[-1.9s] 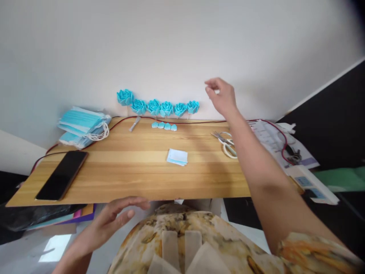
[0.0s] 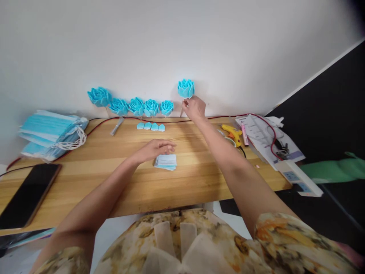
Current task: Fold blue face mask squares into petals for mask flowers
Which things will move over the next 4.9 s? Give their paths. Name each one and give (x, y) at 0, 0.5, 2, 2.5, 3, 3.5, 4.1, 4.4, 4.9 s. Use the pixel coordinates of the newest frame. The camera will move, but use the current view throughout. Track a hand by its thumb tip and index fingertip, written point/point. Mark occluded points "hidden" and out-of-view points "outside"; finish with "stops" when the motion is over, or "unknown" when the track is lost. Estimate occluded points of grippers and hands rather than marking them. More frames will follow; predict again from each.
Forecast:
blue mask rose on a stick: (186, 88) (186, 97) (162, 129) (166, 134) (142, 131) (121, 117) (125, 116) (126, 116) (135, 114)
blue mask rose on a stick: (167, 107) (167, 107) (167, 107) (167, 107) (167, 107) (167, 107) (173, 99) (176, 94) (175, 98)
left hand: (172, 147)/(175, 146) (170, 144)/(172, 144) (170, 143)/(170, 143) (167, 140)/(167, 141) (160, 129)/(161, 135) (143, 121)/(142, 123) (145, 123)/(145, 127) (145, 123)/(145, 128) (149, 124)/(151, 126)
right hand: (184, 101)/(184, 103) (184, 107)/(185, 108) (184, 118)/(183, 112) (182, 124)/(178, 121) (165, 121)/(163, 125) (170, 116)/(169, 116) (172, 107)/(172, 109) (175, 104)/(175, 106) (172, 110)/(172, 107)

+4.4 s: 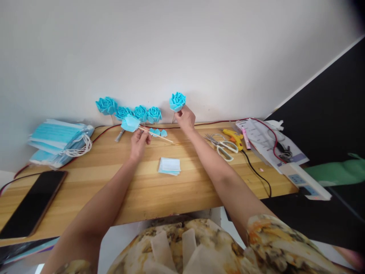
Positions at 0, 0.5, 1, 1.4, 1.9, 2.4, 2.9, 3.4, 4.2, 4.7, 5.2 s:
blue mask rose on a stick: (131, 123) (139, 120) (134, 119) stops
blue mask rose on a stick: (177, 101) (177, 105) (176, 105) (177, 104) (172, 104) (155, 109) (166, 99) (184, 103) (185, 103) (180, 104) (182, 103)
right hand: (176, 111)/(176, 112) (173, 116)/(173, 113) (174, 115)/(172, 117) (173, 116)/(171, 117) (174, 118)/(171, 114) (175, 119)/(171, 113) (169, 115)/(166, 116) (178, 117)/(175, 116) stops

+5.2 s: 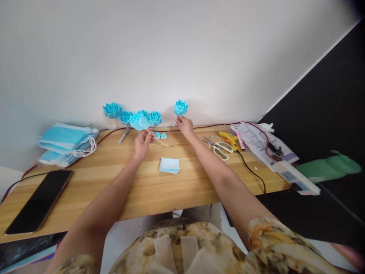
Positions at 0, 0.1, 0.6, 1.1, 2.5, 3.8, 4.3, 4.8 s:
blue mask rose on a stick: (140, 121) (139, 121) (148, 122) (206, 104) (187, 106) stops
left hand: (152, 132)/(152, 131) (152, 131)/(152, 130) (158, 132)/(159, 135) (149, 132)/(152, 127) (128, 174)/(131, 171) (129, 174)/(131, 172) (129, 175)/(131, 173) (140, 164)/(143, 164)
right hand: (176, 120)/(175, 118) (177, 121)/(176, 118) (161, 139)/(158, 140) (194, 115)/(191, 116) (186, 121)/(184, 119) (173, 119)/(174, 122) (176, 121)/(175, 121) (155, 123)/(159, 111)

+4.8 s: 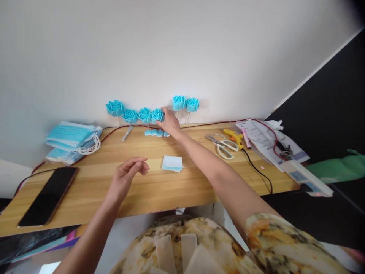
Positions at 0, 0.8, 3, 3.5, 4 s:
blue mask rose on a stick: (157, 116) (159, 105) (166, 107) stops
left hand: (143, 162)/(146, 161) (162, 119)/(161, 115) (165, 116)/(166, 116) (163, 117)/(164, 118) (162, 123)/(163, 117)
right hand: (157, 121)/(161, 108) (161, 109)/(161, 100) (203, 157)/(199, 155) stops

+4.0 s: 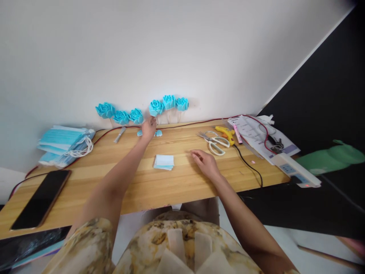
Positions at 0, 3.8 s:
blue mask rose on a stick: (136, 116) (123, 111)
left hand: (154, 123)/(155, 117) (127, 126)/(127, 127)
right hand: (193, 155)/(189, 152) (141, 126)/(138, 120)

